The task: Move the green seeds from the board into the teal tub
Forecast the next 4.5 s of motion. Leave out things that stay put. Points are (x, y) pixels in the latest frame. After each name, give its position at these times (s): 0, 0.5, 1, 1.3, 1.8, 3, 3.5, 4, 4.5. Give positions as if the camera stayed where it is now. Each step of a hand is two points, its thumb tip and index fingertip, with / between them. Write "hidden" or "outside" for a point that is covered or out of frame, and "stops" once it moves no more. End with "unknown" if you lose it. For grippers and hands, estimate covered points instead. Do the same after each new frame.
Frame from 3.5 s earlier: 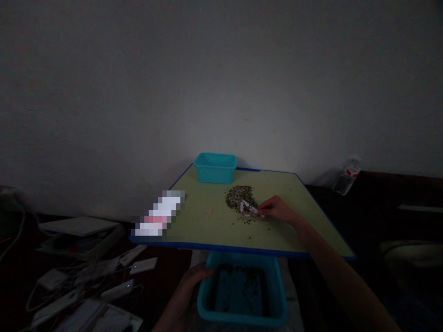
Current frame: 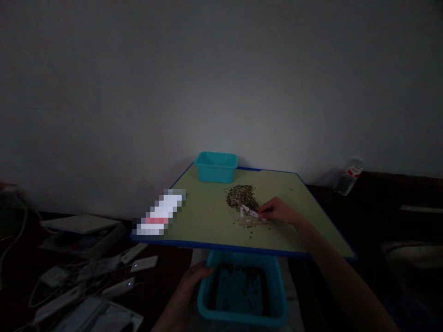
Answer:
clear plastic triangle ruler: (249, 215) (263, 213) (261, 212) (258, 213) (257, 208) (244, 210) (242, 215) (283, 221) (258, 221)
right hand: (262, 217)/(259, 217) (275, 215)/(272, 215) (274, 214)/(271, 214) (270, 215)/(268, 215) (270, 212)/(267, 212) (256, 214)/(253, 214) (255, 216)/(253, 217) (296, 227)/(292, 226) (272, 229)/(267, 229)

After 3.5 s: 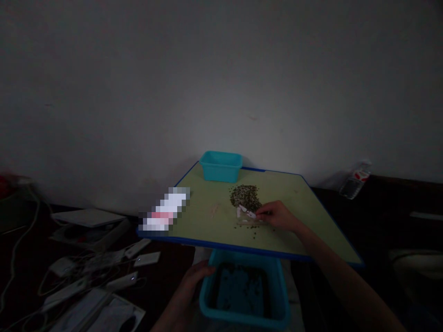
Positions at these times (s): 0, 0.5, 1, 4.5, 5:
clear plastic triangle ruler: (246, 215) (287, 223) (263, 222) (248, 197) (249, 198)
right hand: (260, 216)/(257, 217) (301, 229)/(297, 229) (276, 230)/(272, 231) (258, 202)/(256, 204) (259, 204)/(256, 203)

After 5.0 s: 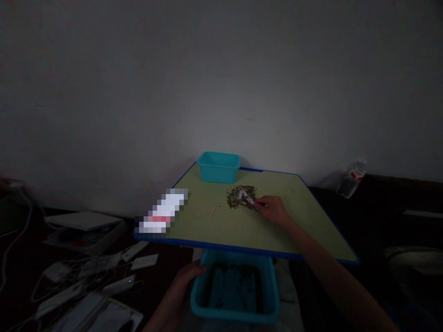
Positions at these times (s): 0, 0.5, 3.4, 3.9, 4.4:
clear plastic triangle ruler: (246, 198) (233, 198) (233, 201) (231, 203) (234, 204)
right hand: (256, 204)/(253, 203) (241, 207)/(239, 207) (240, 203)/(239, 203) (240, 205)/(238, 205) (243, 206)/(241, 206)

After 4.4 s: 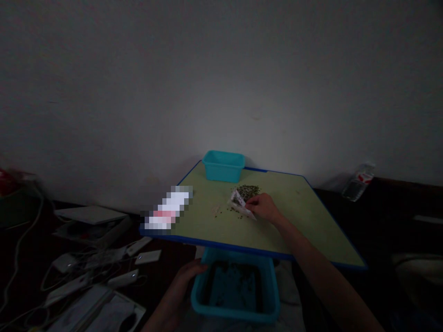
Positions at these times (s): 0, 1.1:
right hand: (248, 206)/(246, 206) (256, 211)/(255, 213)

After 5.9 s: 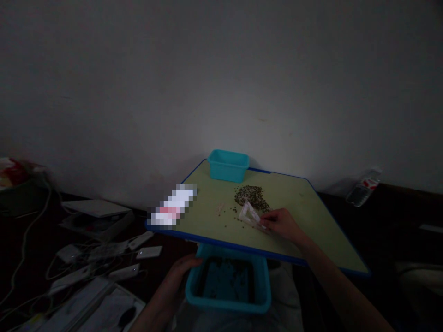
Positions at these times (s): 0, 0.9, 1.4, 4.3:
clear plastic triangle ruler: (250, 215) (243, 219) (242, 231) (251, 213)
teal tub with green seeds: hidden (229, 277) (231, 278) (220, 277)
right hand: (264, 222)/(261, 223) (255, 225)/(252, 226) (259, 237)/(254, 237) (260, 219)/(257, 218)

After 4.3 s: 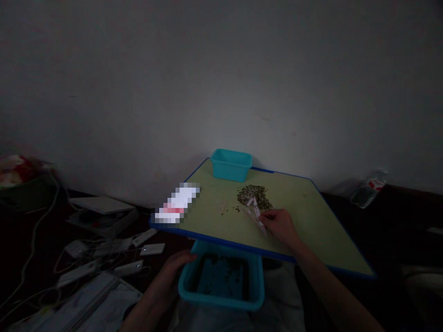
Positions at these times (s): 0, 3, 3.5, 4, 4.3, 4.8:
clear plastic triangle ruler: (254, 212) (248, 214) (253, 210) (251, 210) (248, 209) (241, 208)
right hand: (263, 218)/(260, 218) (259, 219)/(255, 220) (261, 215)/(259, 217) (259, 215)/(256, 216) (256, 213)/(253, 214) (252, 212)/(250, 212)

